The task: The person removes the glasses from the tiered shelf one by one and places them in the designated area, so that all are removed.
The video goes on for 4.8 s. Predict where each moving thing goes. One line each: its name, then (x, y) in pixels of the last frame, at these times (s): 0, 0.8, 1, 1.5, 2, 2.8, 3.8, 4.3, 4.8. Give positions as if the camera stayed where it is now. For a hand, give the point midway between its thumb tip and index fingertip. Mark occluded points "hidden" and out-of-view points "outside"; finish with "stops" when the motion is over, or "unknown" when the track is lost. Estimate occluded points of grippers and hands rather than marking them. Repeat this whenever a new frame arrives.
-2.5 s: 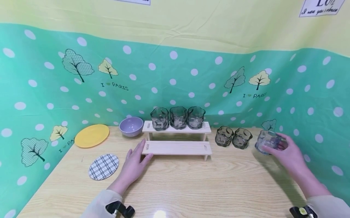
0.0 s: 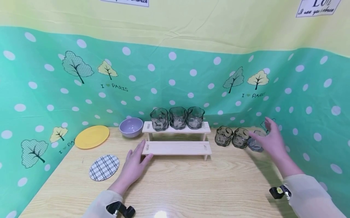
smoky gray glass: (195, 118) (195, 118) (195, 118) (195, 118) (195, 118) (196, 118) (198, 119) (204, 122) (210, 126)
right hand: (259, 124) (228, 113) (220, 113) (203, 114) (198, 114) (195, 114) (197, 116) (205, 119) (210, 123)

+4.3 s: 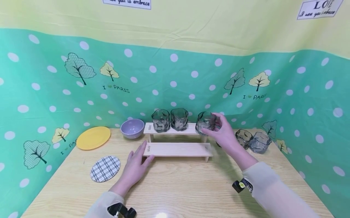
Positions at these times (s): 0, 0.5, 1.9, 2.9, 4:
smoky gray glass: (206, 124) (211, 128) (236, 146) (231, 153) (230, 154)
right hand: (206, 121) (211, 124) (237, 144) (232, 152) (232, 153)

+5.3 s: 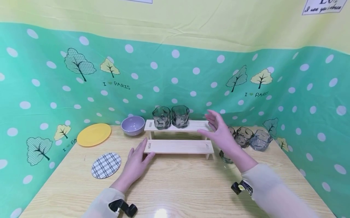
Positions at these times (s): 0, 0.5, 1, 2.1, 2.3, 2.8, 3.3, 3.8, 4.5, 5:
smoky gray glass: (180, 116) (180, 116) (181, 117) (181, 116) (181, 116) (184, 115) (185, 116) (193, 118) (216, 126) (233, 130)
right hand: (202, 119) (188, 115) (181, 111) (178, 111) (178, 111) (181, 110) (182, 111) (190, 113) (214, 120) (232, 124)

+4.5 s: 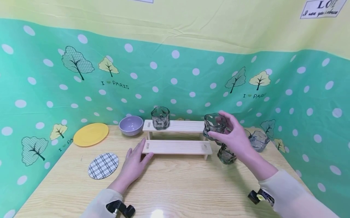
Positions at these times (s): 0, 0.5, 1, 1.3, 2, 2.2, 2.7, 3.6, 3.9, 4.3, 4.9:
smoky gray glass: (215, 127) (232, 131) (247, 136) (253, 140) (256, 148) (255, 150) (252, 153) (249, 155) stops
right hand: (213, 121) (231, 125) (246, 129) (252, 133) (257, 141) (256, 145) (252, 150) (247, 152) (246, 152) (248, 149) (235, 133)

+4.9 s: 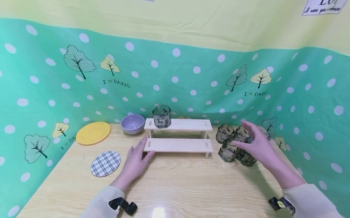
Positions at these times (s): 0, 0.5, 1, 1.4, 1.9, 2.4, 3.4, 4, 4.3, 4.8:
right hand: (236, 131) (214, 125) (200, 119) (191, 116) (178, 113) (168, 113) (159, 112) stops

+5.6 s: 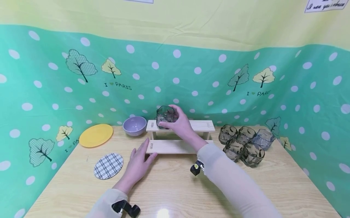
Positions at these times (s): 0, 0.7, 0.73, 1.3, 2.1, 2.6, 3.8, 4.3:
smoky gray glass: (166, 117) (178, 116) (178, 116) (196, 119) (224, 122) (245, 124) (281, 139) (283, 149)
right hand: (162, 114) (173, 113) (174, 113) (191, 116) (220, 118) (241, 119) (281, 133) (283, 143)

